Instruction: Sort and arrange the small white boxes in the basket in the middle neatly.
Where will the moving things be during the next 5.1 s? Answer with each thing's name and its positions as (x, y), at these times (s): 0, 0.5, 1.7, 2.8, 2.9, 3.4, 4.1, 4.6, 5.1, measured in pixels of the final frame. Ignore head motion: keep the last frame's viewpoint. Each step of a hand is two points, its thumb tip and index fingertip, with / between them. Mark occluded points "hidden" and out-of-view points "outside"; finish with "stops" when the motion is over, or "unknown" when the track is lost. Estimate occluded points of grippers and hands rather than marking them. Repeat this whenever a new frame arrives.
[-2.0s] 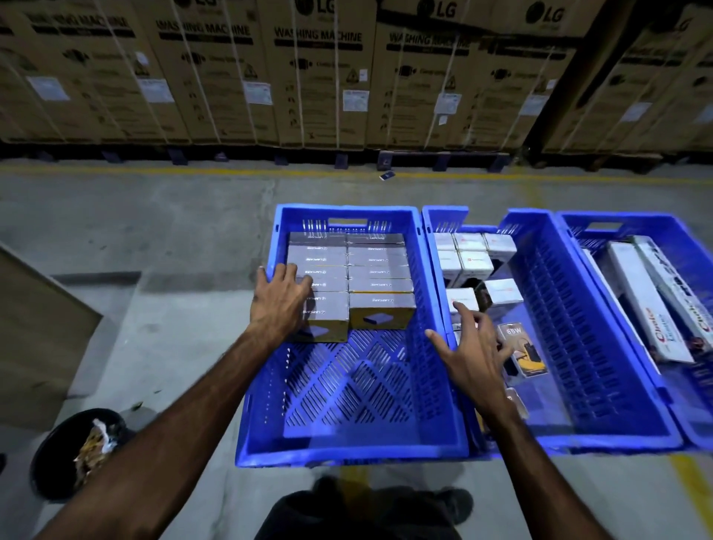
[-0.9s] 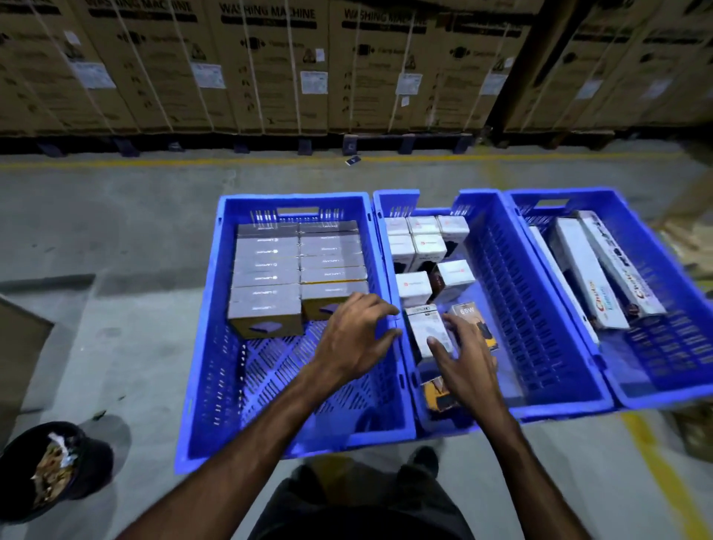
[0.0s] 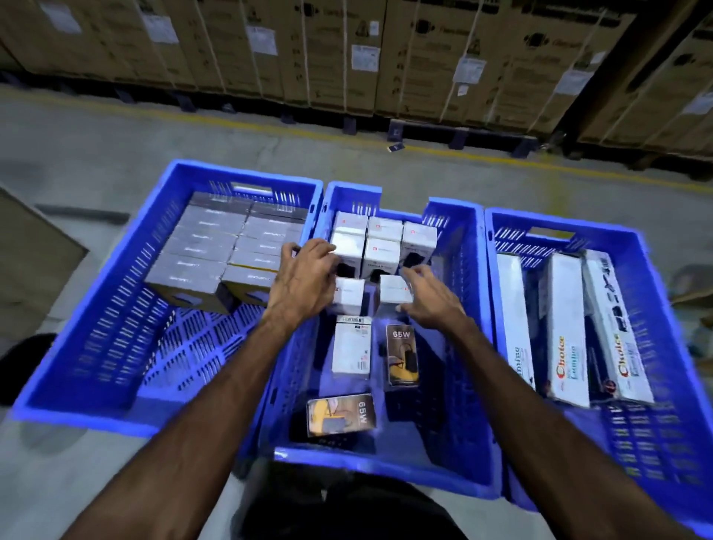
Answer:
small white charger box: (394, 295) (423, 276) (412, 264) (413, 255) stops
small white charger box: (346, 296) (346, 296) (346, 296) (346, 296) (346, 296) (363, 277) (374, 256) (362, 268) (353, 266)
left hand: (326, 279)/(333, 269) (331, 278)/(332, 267) (325, 278)/(323, 232) (316, 274)/(327, 230) (316, 273)/(327, 230) (317, 267)/(326, 231) (373, 296)/(341, 240) (353, 283)/(355, 239) (330, 276)/(326, 231)
right hand: (398, 310)/(400, 272) (440, 282)/(438, 267) (415, 293)/(418, 259) (387, 302)/(390, 289) (357, 306)/(365, 278) (377, 274)/(381, 258) (404, 225)/(398, 261) (395, 241)/(385, 254) (366, 286)/(371, 251)

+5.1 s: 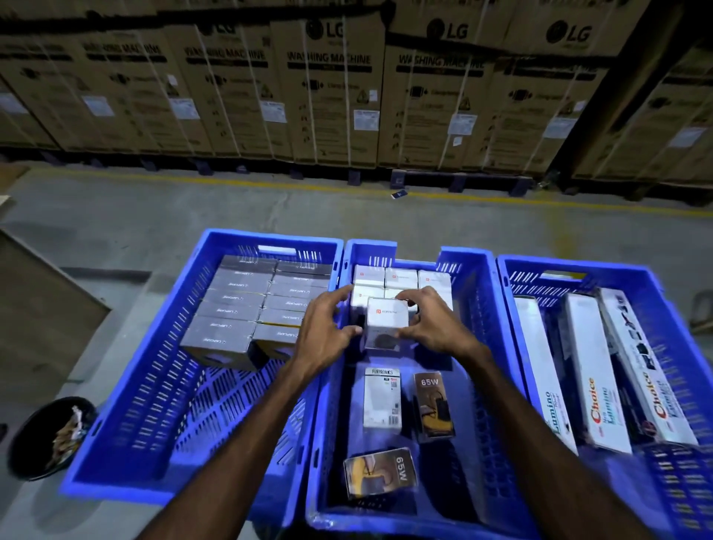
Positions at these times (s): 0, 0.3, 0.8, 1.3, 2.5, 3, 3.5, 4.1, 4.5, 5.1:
small white charger box: (387, 325) (368, 323) (364, 325) stops
small white charger box: (382, 399) (382, 399) (382, 399) (382, 399) (397, 341) (380, 358) (402, 355) (399, 334) stops
left hand: (358, 331)/(352, 288) (338, 337)/(346, 316) (339, 337)/(344, 327) (337, 336)/(342, 330) (381, 357)/(366, 327) (389, 372)/(367, 321) (394, 377)/(368, 316) (379, 367)/(378, 352) (384, 372)/(370, 349) (381, 383)/(374, 356)
right hand: (393, 339)/(395, 305) (377, 338)/(379, 309) (381, 342)/(387, 326) (378, 383)/(388, 344) (426, 326)/(384, 332) (416, 375)/(422, 338) (406, 376)/(415, 343) (415, 352)/(414, 319) (406, 343)/(418, 351) (422, 366)/(418, 359)

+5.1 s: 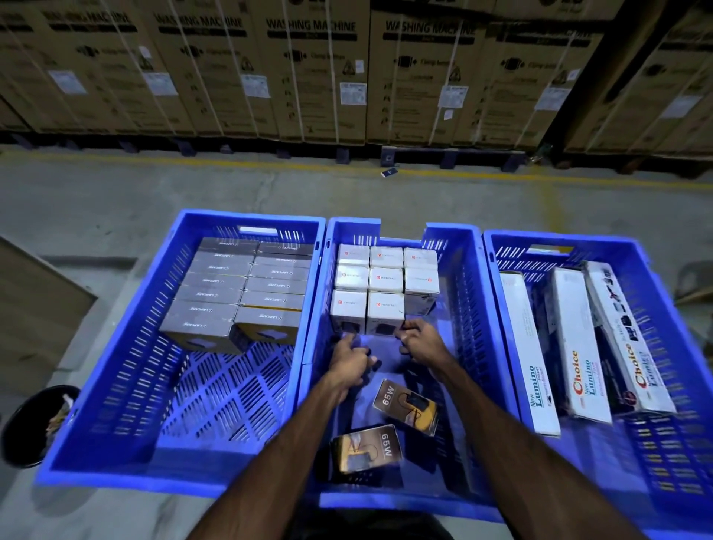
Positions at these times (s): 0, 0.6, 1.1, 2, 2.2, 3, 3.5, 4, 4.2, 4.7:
small white charger box: (405, 406) (415, 412) (409, 390) (437, 343) (431, 322) (421, 315) stops
small white charger box: (367, 449) (367, 449) (367, 449) (367, 449) (367, 449) (367, 449) (369, 451) (401, 384) (394, 372) (377, 340)
left hand: (366, 362)/(359, 335) (393, 412)/(407, 374) (405, 393)/(402, 366) (410, 372)/(401, 327) (400, 384)/(393, 350) (387, 419)/(389, 390) (352, 464)/(380, 411) (388, 401)/(397, 372) (381, 387)/(394, 354) (363, 335)/(392, 340)
right hand: (408, 344)/(404, 337) (421, 376)/(417, 360) (409, 414)/(415, 380) (433, 361)/(447, 328) (436, 336)/(442, 304) (431, 323)/(433, 338) (426, 354)/(439, 359) (423, 354)/(420, 343) (424, 347)/(421, 324) (413, 328)/(405, 308)

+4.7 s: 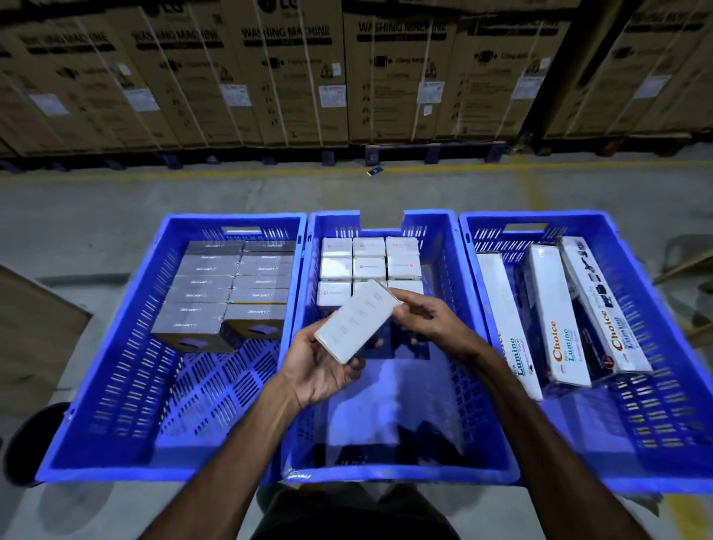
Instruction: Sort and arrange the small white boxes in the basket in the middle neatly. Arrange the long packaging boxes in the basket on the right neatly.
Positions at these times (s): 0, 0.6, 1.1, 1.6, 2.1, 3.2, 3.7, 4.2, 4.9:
small white charger box: (358, 321) (369, 311) (342, 330) (337, 324) stops
long Choice Lumino box: (558, 315) (558, 315) (558, 315) (558, 315) (558, 315) (558, 315) (558, 315) (564, 316) (594, 316)
left hand: (344, 318)/(374, 321) (341, 314)/(365, 322) (301, 318)/(309, 312) (307, 331)/(314, 321) (305, 336)/(313, 323) (424, 390)/(426, 383) (526, 432)/(531, 423) (542, 384)/(544, 376) (610, 378)/(561, 347)
right hand: (390, 306)/(383, 290) (385, 298)/(388, 276) (346, 348)/(350, 310) (353, 339)/(349, 307) (357, 355)/(353, 336) (472, 387)/(471, 377) (618, 445)/(607, 436) (568, 389)/(587, 356) (653, 324)/(657, 307)

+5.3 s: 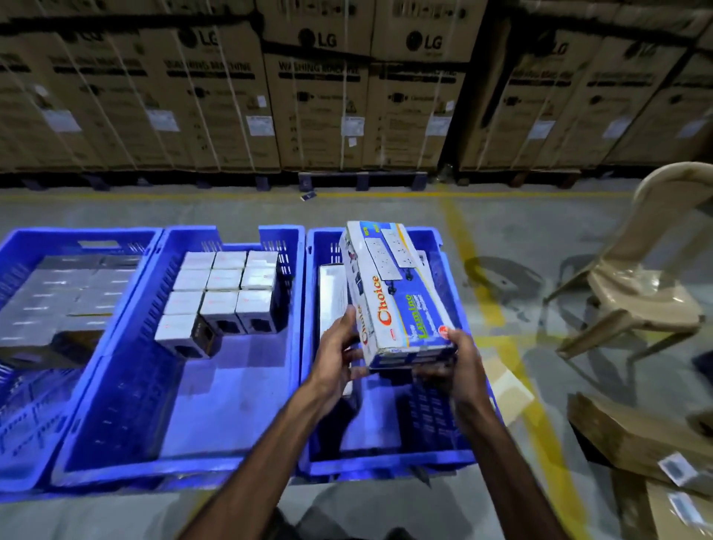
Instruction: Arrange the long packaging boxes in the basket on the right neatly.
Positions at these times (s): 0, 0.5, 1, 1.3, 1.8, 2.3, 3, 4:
long Choice Lumino box: (396, 294) (359, 295) (386, 295) (397, 298) (411, 305) stops
long Choice Lumino box: (333, 317) (333, 317) (333, 317) (333, 317) (333, 317) (333, 317) (344, 320) (348, 296)
left hand: (357, 309)/(373, 319) (370, 326)/(351, 318) (400, 326)/(371, 315) (409, 330)/(381, 320) (420, 332)/(400, 308) (403, 331)/(389, 323) (363, 362)/(348, 327) (318, 327)/(349, 324)
right hand: (446, 331)/(427, 339) (397, 363)/(399, 338) (459, 345)/(459, 329) (458, 352)/(465, 322) (465, 351)/(466, 324) (467, 354)/(467, 324) (467, 355)/(466, 324) (392, 327)/(395, 306)

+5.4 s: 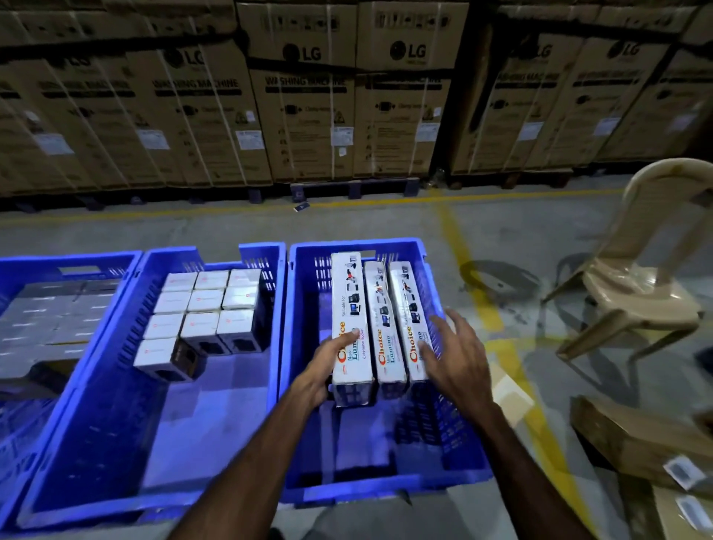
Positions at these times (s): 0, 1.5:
right hand: (423, 344)/(434, 323) (440, 360)/(451, 322)

